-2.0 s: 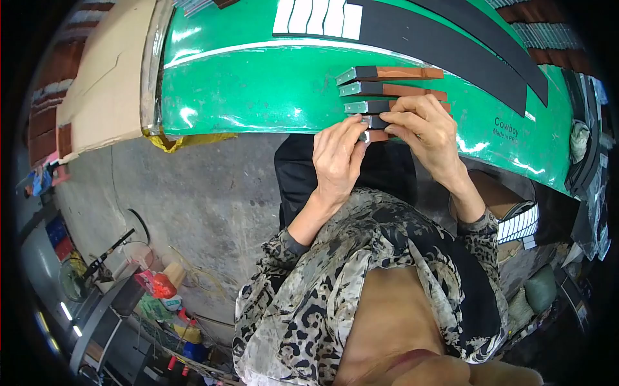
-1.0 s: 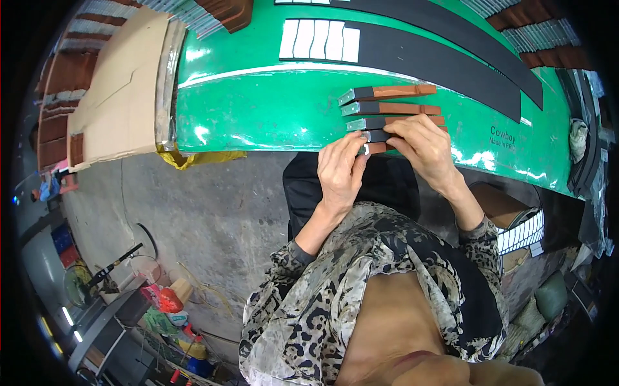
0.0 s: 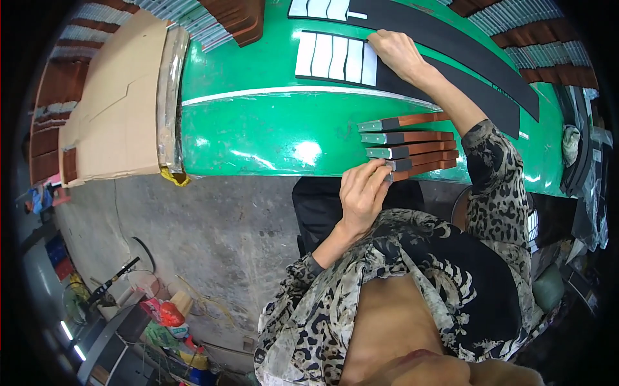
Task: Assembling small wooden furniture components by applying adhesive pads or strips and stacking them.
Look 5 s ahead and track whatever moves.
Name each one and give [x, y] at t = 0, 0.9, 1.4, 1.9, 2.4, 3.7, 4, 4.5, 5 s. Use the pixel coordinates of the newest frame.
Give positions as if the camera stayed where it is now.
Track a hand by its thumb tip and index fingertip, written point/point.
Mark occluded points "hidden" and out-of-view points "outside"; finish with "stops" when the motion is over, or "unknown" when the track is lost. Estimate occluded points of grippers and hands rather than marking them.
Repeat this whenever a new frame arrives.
brown wooden furniture leg with metal plate: [406, 121] [406, 121] [406, 121] [406, 121] [406, 121] [413, 120] [402, 115] [391, 108] [391, 108]
brown wooden furniture leg with metal plate: [409, 137] [409, 137] [409, 137] [409, 137] [409, 137] [413, 134] [403, 129] [393, 123] [393, 123]
brown wooden furniture leg with metal plate: [413, 149] [413, 149] [413, 149] [413, 149] [413, 149] [416, 145] [404, 140] [393, 134] [393, 134]
brown wooden furniture leg with metal plate: [417, 158] [417, 158] [417, 158] [417, 158] [417, 158] [415, 154] [402, 149] [393, 145] [393, 145]
brown wooden furniture leg with metal plate: [419, 169] [414, 173] [412, 173] [411, 173] [413, 171] [415, 164] [403, 159] [393, 154] [393, 154]
small black adhesive pad: [402, 164] [402, 164] [402, 164] [402, 164] [402, 164] [392, 158] [378, 149] [364, 144] [364, 144]
small black adhesive pad: [371, 41] [406, 182] [397, 180] [395, 178] [398, 177] [391, 168] [377, 159] [364, 154] [364, 154]
left hand: [386, 182]/[387, 168] [382, 178]/[381, 168] [381, 178]/[381, 169] [381, 179]/[381, 169] [378, 177]/[378, 167] [382, 170]/[361, 117] [372, 167]/[349, 108] [318, 108]/[284, 63] [343, 36]/[334, 21]
right hand: [372, 44]/[377, 42] [406, 187]/[409, 174] [403, 184]/[405, 172] [402, 184]/[403, 172] [413, 184]/[417, 169] [463, 129]/[440, 106] [452, 127]/[435, 104] [410, 54]/[403, 40] [357, 32]/[352, 20]

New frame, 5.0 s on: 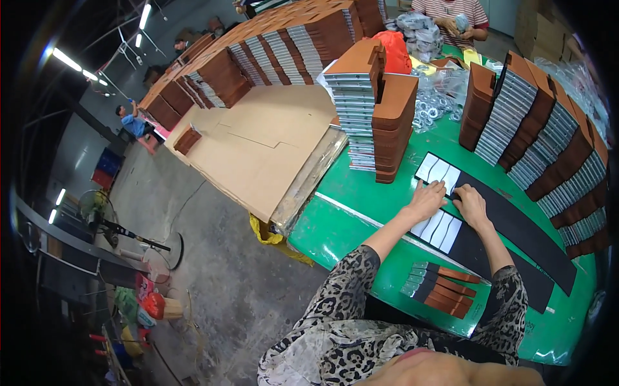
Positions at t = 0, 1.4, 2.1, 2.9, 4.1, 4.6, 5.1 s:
small black adhesive pad: [453, 196] [462, 330] [449, 339] [490, 318] hidden [475, 278] [474, 278]
left hand: [444, 205]/[443, 189] [456, 326]/[466, 314] [442, 334]/[448, 325] [441, 330]/[456, 318] [463, 320]/[458, 286] stops
right hand: [455, 205]/[455, 193] [463, 320]/[478, 299] [453, 336]/[459, 329] [482, 322]/[489, 312] unknown

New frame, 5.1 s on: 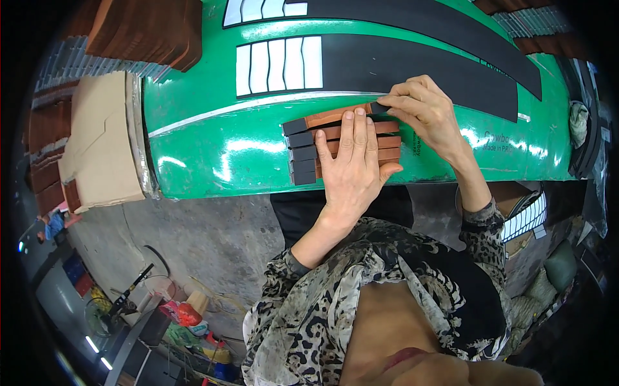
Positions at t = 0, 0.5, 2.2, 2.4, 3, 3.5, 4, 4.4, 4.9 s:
small black adhesive pad: hidden hidden outside outside [392, 131] [387, 129] [385, 129] stops
left hand: [402, 164]/[367, 122] [396, 163]/[364, 121] [407, 168]/[381, 122] [398, 165]/[372, 121] [393, 166]/[367, 130] [395, 167]/[368, 130] [394, 167]/[369, 131] [395, 167]/[368, 130] [390, 165]/[378, 129]
right hand: [394, 113]/[386, 98] [393, 115]/[388, 96] outside outside/[338, 1] [396, 135]/[398, 120] [393, 133]/[395, 120] [393, 132]/[393, 120] [392, 133]/[393, 119] [405, 132]/[401, 117]

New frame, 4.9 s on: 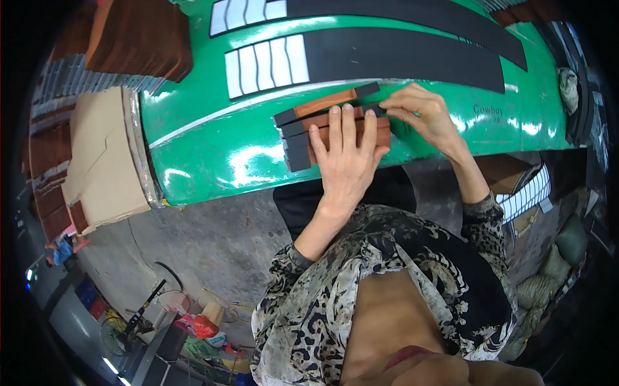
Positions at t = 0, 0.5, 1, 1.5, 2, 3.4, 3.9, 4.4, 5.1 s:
small black adhesive pad: hidden hidden outside outside [386, 131] [377, 126] stops
left hand: [384, 150]/[367, 115] [390, 155]/[375, 116] [394, 159]/[380, 121] [382, 153]/[365, 120] [368, 157]/[361, 127] [371, 160]/[362, 127] [371, 159]/[362, 127] [373, 159]/[369, 128] [379, 162]/[377, 131]
right hand: [393, 115]/[387, 102] [298, 11]/[299, 5] outside outside [392, 133]/[391, 119] [387, 130]/[385, 117] [386, 129]/[385, 116] [386, 130]/[384, 118] [335, 31]/[329, 25]

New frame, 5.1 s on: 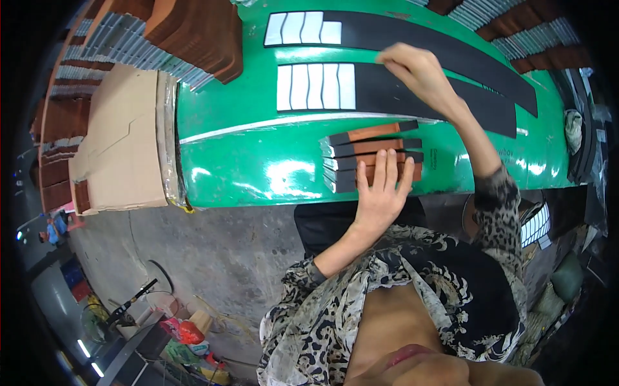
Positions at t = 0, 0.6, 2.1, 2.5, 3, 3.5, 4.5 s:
small black adhesive pad: hidden [335, 12] [417, 170] stops
left hand: [406, 189]/[410, 161] [414, 183]/[419, 162] [388, 185]/[395, 164] [391, 187]/[395, 165] [391, 188]/[395, 167] [391, 187]/[395, 167] [394, 191]/[402, 165]
right hand: [388, 65]/[384, 58] [346, 16]/[343, 13] [417, 172]/[420, 162] [417, 172]/[421, 162] [416, 172]/[419, 163] stops

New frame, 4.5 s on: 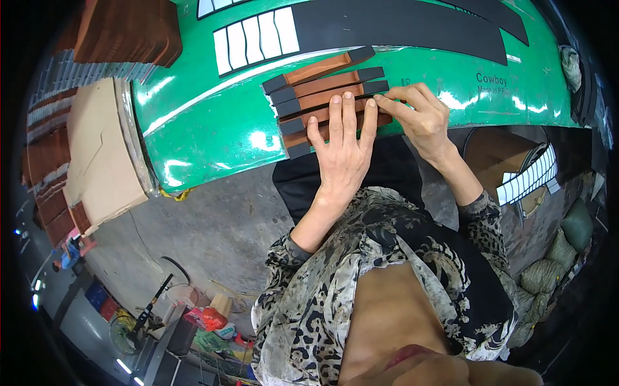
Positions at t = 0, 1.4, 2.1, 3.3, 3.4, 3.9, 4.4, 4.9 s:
brown wooden furniture leg with metal plate: [327, 115] [327, 115] [327, 115] [327, 115] [327, 115] [327, 115] [327, 115] [333, 102]
brown wooden furniture leg with metal plate: [327, 134] [327, 134] [327, 134] [330, 130] [330, 129] [332, 126] [335, 120] [336, 113]
small black adhesive pad: [299, 151] [299, 151] [299, 151] [298, 145] [298, 145] [294, 144] [294, 132] [295, 125]
small black adhesive pad: hidden outside [385, 15] [376, 115] [377, 116] [379, 112] [378, 108] [379, 98]
left hand: [367, 136]/[366, 104] [376, 137]/[374, 112] [361, 136]/[362, 118] unknown
right hand: [390, 109]/[381, 97] outside [384, 14]/[376, 15] [386, 122]/[386, 110] [387, 122]/[386, 111] [397, 122]/[397, 104] [384, 125]/[392, 66] [379, 119]/[379, 40]

